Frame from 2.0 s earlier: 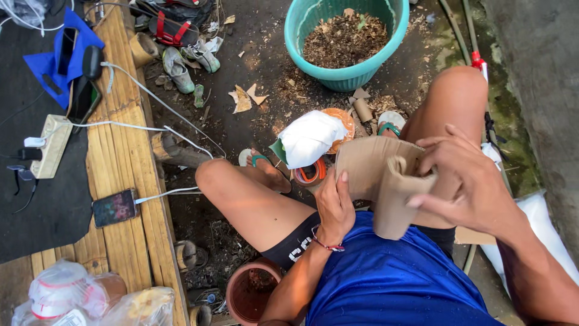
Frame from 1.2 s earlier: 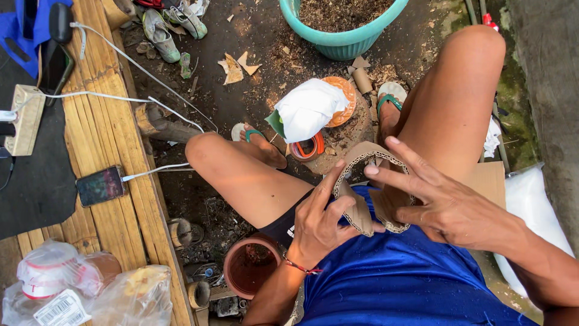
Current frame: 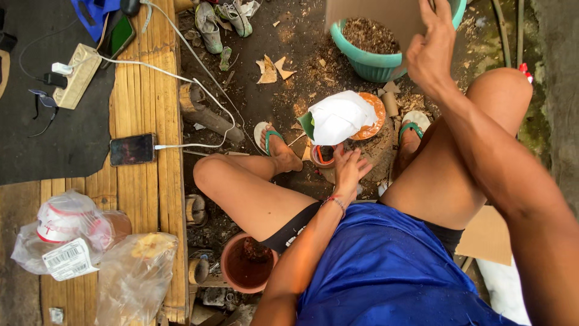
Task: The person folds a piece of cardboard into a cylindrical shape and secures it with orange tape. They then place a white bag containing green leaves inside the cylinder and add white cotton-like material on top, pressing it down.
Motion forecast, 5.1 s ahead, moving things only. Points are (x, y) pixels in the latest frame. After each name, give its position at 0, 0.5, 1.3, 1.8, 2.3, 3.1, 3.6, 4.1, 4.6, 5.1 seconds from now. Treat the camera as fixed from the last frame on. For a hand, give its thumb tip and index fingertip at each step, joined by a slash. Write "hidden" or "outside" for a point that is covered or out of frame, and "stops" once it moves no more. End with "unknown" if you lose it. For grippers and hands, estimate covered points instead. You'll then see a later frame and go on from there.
brown corrugated cardboard sleeve: (380, 16) (371, 24) (316, 30) (329, 9) (331, 35) (346, 57) (349, 68) (341, 70) (337, 79) (358, 71)
potted plant wrapped in white paper: (343, 118) (336, 94) (351, 71) (347, 77) (347, 77) (347, 77) (351, 82) (346, 82) (339, 87) (354, 82)
left hand: (355, 153)/(342, 146) (338, 116)/(337, 112) (366, 109)/(343, 74) (347, 95)/(324, 69) (350, 109)/(324, 76) (325, 118)/(317, 76) (337, 116)/(322, 70) (340, 114)/(316, 59) (346, 120)/(315, 53) (369, 105)/(347, 60)
right hand: (427, 37)/outside (426, 39)/(414, 2) (384, 27)/outside (408, 22)/outside (398, 75)/(372, 35) (364, 111)/(368, 86) (360, 115)/(368, 92) (358, 115)/(350, 97) (345, 116)/(348, 85) (365, 111)/(363, 27)

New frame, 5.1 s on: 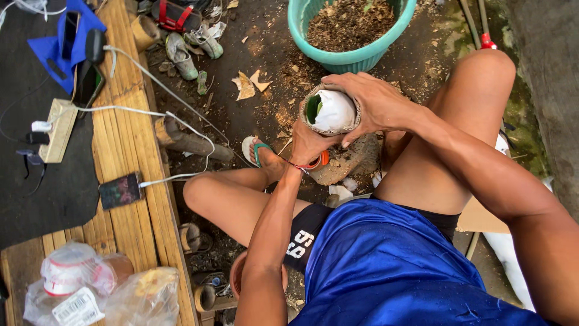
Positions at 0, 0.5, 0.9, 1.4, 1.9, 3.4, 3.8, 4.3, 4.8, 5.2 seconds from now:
brown corrugated cardboard sleeve: (330, 110) (343, 108) (347, 105) (336, 106) (335, 99) (336, 96) (336, 93) (326, 88) (327, 91) (328, 84)
potted plant wrapped in white paper: (331, 110) (329, 109) (333, 107) (336, 107) (340, 101) (343, 96) (344, 93) (338, 91) (338, 92) (338, 81)
left hand: (348, 135)/(319, 98) (358, 132)/(341, 111) (367, 136)/(352, 113) (360, 131)/(333, 100) (351, 131)/(326, 99) (353, 132)/(324, 97) (352, 133)/(318, 98) (334, 131)/(323, 125) (331, 131)/(321, 121) (331, 123)/(322, 112)
right hand: (343, 146)/(325, 78) (380, 130)/(343, 65) (382, 126)/(351, 62) (364, 130)/(337, 74) (350, 129)/(331, 119) (337, 136)/(324, 118) (333, 133)/(333, 125) (344, 132)/(332, 121) (353, 128)/(334, 114) (342, 123)/(330, 106)

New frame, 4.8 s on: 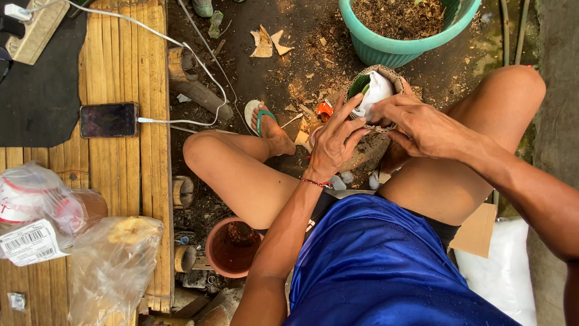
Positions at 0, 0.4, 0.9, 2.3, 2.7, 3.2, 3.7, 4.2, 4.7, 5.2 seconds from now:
brown corrugated cardboard sleeve: (376, 96) (379, 89) (381, 77) (384, 85) (387, 86) (392, 87) (393, 84) (392, 90) (394, 83) (395, 83)
potted plant wrapped in white paper: (373, 94) (375, 85) (378, 74) (381, 86) (385, 85) (390, 86) (393, 84) (391, 89) (392, 83) (393, 82)
orange tape dispenser: (323, 125) (323, 125) (323, 125) (324, 114) (341, 141) (357, 145) (353, 150) (355, 152) (353, 151) (344, 160)
left hand: (365, 133)/(362, 122) (366, 125)/(363, 113) (367, 113)/(366, 98) (331, 129)/(324, 126) (340, 160)/(335, 147) (343, 164)/(346, 150) (335, 165)/(331, 150) (346, 162)/(342, 157) (342, 163)/(340, 158) (336, 173)/(333, 176)
right hand: (389, 136)/(378, 120) (381, 129)/(378, 111) (388, 117)/(381, 106) (405, 133)/(378, 110) (402, 135)/(379, 114) (409, 136)/(389, 119) (409, 131)/(391, 121) (405, 135)/(390, 127) (395, 125)/(394, 122) (396, 126)/(398, 122)

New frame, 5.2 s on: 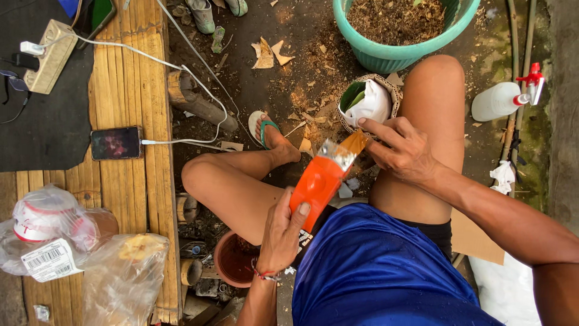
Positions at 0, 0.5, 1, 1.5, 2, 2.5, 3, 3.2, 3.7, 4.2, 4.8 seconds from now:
brown corrugated cardboard sleeve: (368, 104) (372, 105) (376, 107) (379, 107) (384, 109) (376, 109) (373, 108) (377, 107) (380, 107) (374, 107) (374, 99)
potted plant wrapped in white paper: (366, 103) (370, 103) (375, 102) (374, 106) (379, 106) (372, 108) (370, 107) (374, 106) (377, 105) (370, 105) (370, 99)
orange tape dispenser: (319, 184) (339, 158) (338, 151) (350, 172) (354, 175) (349, 182) (344, 180) (341, 179) (351, 178) (354, 166) (358, 162)
left hand: (306, 201)/(308, 201) (323, 177)/(327, 176) (319, 172)/(325, 154) (338, 190)/(345, 182) (345, 188)/(346, 187) (334, 193)/(343, 186) (320, 187)/(334, 175) (318, 187)/(327, 172) (338, 193)/(339, 173) (349, 181)/(348, 165) (353, 171)/(352, 158)
right hand: (373, 146)/(373, 143) (375, 151)/(368, 145) (373, 149)/(367, 142) (381, 151)/(380, 147) (383, 153)/(383, 148) (381, 153)/(378, 148) (387, 152)/(372, 139) (383, 143)/(377, 125) (374, 139)/(369, 126) (361, 141)/(371, 131) (354, 128)/(358, 76)

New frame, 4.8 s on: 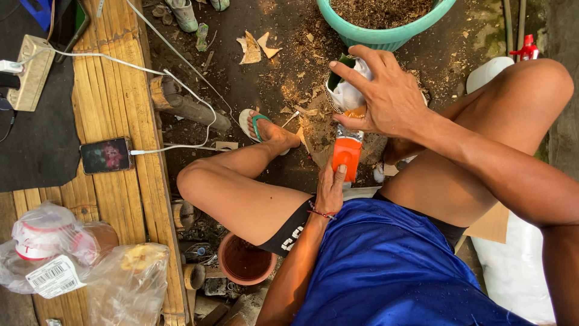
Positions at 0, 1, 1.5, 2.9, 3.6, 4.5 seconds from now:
brown corrugated cardboard sleeve: (355, 89) (357, 74) (357, 74) (366, 74) (354, 84) (353, 77)
potted plant wrapped in white paper: (350, 89) (354, 73) (353, 74) (363, 73) (352, 79) (351, 74)
left hand: (342, 164)/(341, 150) (340, 156)/(327, 154) (348, 134)/(348, 116) (348, 151)/(339, 157) (343, 149)/(333, 149) (344, 139)/(335, 155)
right hand: (337, 120)/(336, 65) (341, 107)/(344, 48) (344, 107)/(354, 36) (351, 102)/(370, 30) (344, 128)/(392, 60) (343, 121)/(370, 60)

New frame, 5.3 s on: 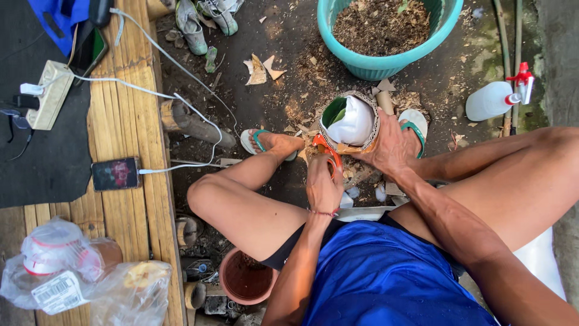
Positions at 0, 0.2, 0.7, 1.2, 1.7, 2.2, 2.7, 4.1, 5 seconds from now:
brown corrugated cardboard sleeve: (350, 124) (349, 122) (354, 126) (358, 124) (351, 116) (352, 115) (352, 110) (355, 118) (345, 110)
potted plant wrapped in white paper: (348, 120) (348, 119) (352, 122) (354, 115) (349, 109) (353, 111) (353, 107) (356, 118) (345, 108)
orange tape dispenser: (327, 154) (330, 161) (342, 171) (342, 171) (342, 171) (342, 171) (342, 171) (342, 171) (325, 155)
left hand: (339, 165)/(327, 153) (351, 157)/(333, 144) (358, 155)/(345, 151) (330, 127)/(332, 106) (312, 93)/(323, 81) (379, 149)/(362, 127) (362, 148)/(350, 119) (353, 148)/(355, 142) (350, 165)/(322, 161)
right hand: (350, 155)/(378, 108) (350, 152)/(381, 108) (350, 155)/(383, 112) (367, 164)/(386, 118) (378, 162)/(390, 91) (375, 159)/(365, 103) (376, 158)/(368, 104) (356, 152)/(373, 107) (364, 153)/(352, 131)

